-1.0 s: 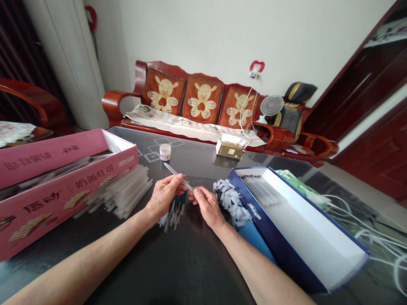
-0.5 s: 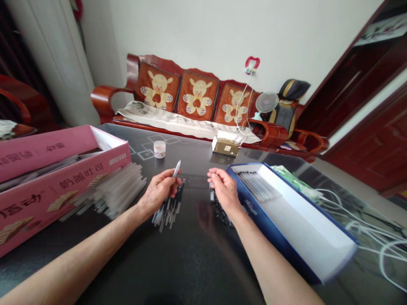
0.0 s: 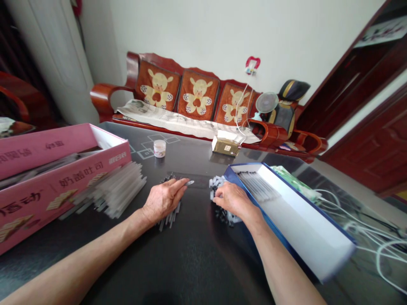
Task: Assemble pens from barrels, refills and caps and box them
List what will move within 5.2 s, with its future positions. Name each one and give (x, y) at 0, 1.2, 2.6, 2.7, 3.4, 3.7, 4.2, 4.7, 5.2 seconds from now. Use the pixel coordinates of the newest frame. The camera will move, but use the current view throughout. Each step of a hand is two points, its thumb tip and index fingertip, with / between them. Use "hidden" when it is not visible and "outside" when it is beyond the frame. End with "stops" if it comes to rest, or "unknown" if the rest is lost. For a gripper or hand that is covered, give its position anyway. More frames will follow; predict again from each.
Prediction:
translucent pen barrel: (188, 184) (191, 188) (186, 185) (187, 184) (186, 185) (185, 188) (184, 190) (186, 190) (243, 168)
translucent pen cap: hidden hidden hidden (202, 182) (192, 183) (189, 185) (187, 188) hidden hidden
left hand: (185, 188)/(188, 180) (187, 193)/(193, 184) (183, 188)/(189, 180) (184, 189)/(190, 180) (183, 190)/(189, 182) (183, 189)/(181, 196) (179, 194)/(179, 196) (185, 191)/(184, 187) (175, 181)/(179, 168)
right hand: (217, 199)/(216, 202) (197, 189)/(196, 185) (207, 192)/(205, 194) (200, 183)/(198, 181) (195, 184)/(197, 181) (192, 185)/(192, 180) (189, 186)/(190, 184) (189, 192)/(185, 190) (256, 175)/(252, 174)

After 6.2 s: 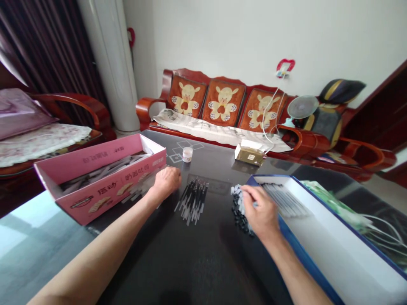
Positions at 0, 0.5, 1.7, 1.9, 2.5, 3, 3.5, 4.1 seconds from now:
black ink refill: hidden hidden hidden hidden (214, 196) (212, 199) (219, 192) (230, 196)
left hand: (178, 176)/(178, 177) (172, 187)/(172, 189) (178, 193)/(174, 195) (185, 188)/(183, 189) (200, 189)/(202, 182) (201, 189)/(208, 182) (202, 187)/(204, 179) (206, 189)/(207, 180)
right hand: (247, 193)/(241, 188) (219, 204)/(214, 201) (213, 207)/(210, 201) (211, 207)/(213, 199) (217, 208)/(212, 204) (221, 207)/(216, 202) (222, 201)/(221, 196) (229, 197)/(229, 190)

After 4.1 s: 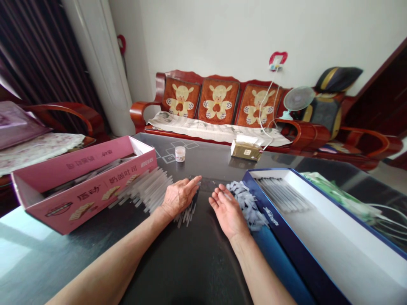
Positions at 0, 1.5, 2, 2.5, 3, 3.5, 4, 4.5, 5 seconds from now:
translucent pen barrel: (198, 183) (204, 194) (210, 195) (207, 194) (204, 192) (201, 191) (201, 192) (186, 194) hidden
black ink refill: (222, 192) (212, 193) hidden hidden hidden hidden hidden hidden hidden
left hand: (197, 187)/(199, 178) (205, 196)/(204, 196) (203, 199)/(213, 190) (198, 194)/(207, 187) (197, 194)/(206, 185) (201, 194)/(203, 190) (200, 195)/(202, 193) (199, 194)/(199, 195) (200, 193)/(201, 196)
right hand: (221, 194)/(221, 187) (226, 190)/(225, 189) (211, 195)/(209, 194) (235, 200)/(229, 200) (223, 201)/(223, 205) (210, 189)/(208, 186) (206, 191)/(205, 187) (205, 190)/(204, 187) (207, 188)/(204, 193)

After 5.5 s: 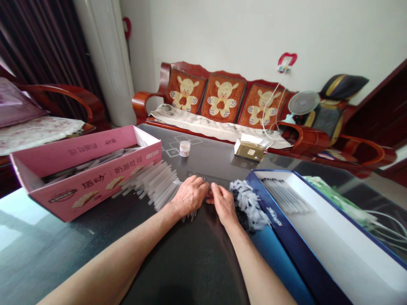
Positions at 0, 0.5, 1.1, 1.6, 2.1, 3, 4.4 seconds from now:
translucent pen barrel: hidden hidden (209, 185) (200, 169) (195, 167) (205, 176) (205, 183)
translucent pen cap: hidden hidden hidden hidden hidden (219, 177) (210, 181)
left hand: (207, 189)/(205, 193) (207, 190)/(206, 193) (207, 187)/(209, 184) (204, 173)/(204, 172) (199, 169)/(201, 169) (206, 179)/(209, 172) (204, 186)/(201, 190)
right hand: (213, 183)/(208, 191) (212, 182)/(209, 194) (213, 183)/(209, 187) (200, 188)/(194, 195) (234, 182)/(230, 181) (222, 175)/(222, 173) (214, 178)/(216, 178)

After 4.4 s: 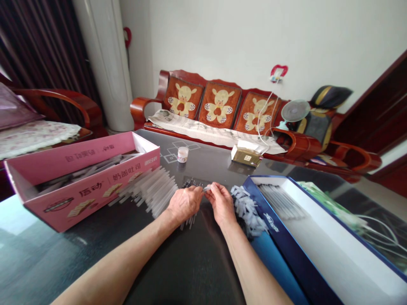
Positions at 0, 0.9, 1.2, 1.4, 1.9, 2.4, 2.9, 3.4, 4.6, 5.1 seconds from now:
translucent pen barrel: (203, 190) (202, 191) (203, 188) (206, 187) (276, 180) (294, 200) hidden hidden hidden hidden
translucent pen barrel: hidden hidden hidden hidden hidden hidden hidden hidden (197, 190) (203, 184)
left hand: (203, 193)/(199, 196) (201, 195)/(198, 196) (201, 192)/(199, 194) (201, 190)/(200, 189) (194, 184)/(198, 172) (174, 169)/(175, 165) (174, 181)/(175, 181) (172, 189)/(173, 189) (197, 190)/(199, 183) (198, 190)/(199, 191)
right hand: (212, 185)/(214, 185) (209, 186)/(213, 188) (209, 187)/(211, 183) (209, 191)/(205, 184) (291, 192)/(287, 190) (308, 209)/(303, 212) (266, 190)/(260, 186) (194, 211)/(187, 204) (218, 212)/(207, 210) (213, 220)/(210, 224)

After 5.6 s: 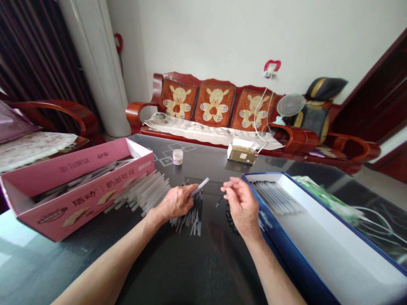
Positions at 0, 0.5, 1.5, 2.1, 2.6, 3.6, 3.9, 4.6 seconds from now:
translucent pen barrel: (198, 188) (205, 197) (204, 193) (204, 193) (205, 196) (205, 201) (206, 201) (208, 203)
black ink refill: (222, 199) (235, 187) hidden hidden hidden hidden hidden hidden
left hand: (190, 198)/(199, 187) (195, 204)/(206, 196) (200, 199)/(210, 188) (200, 200)/(209, 189) (203, 200)/(209, 191) (204, 205)/(208, 200) (204, 204)/(207, 201) (205, 207)/(208, 204)
right hand: (229, 189)/(230, 180) (254, 180)/(261, 173) (237, 202)/(232, 203) (232, 208)/(230, 210) (216, 196)/(214, 193) (211, 200)/(211, 199) (211, 201)/(211, 199) (216, 196)/(213, 210)

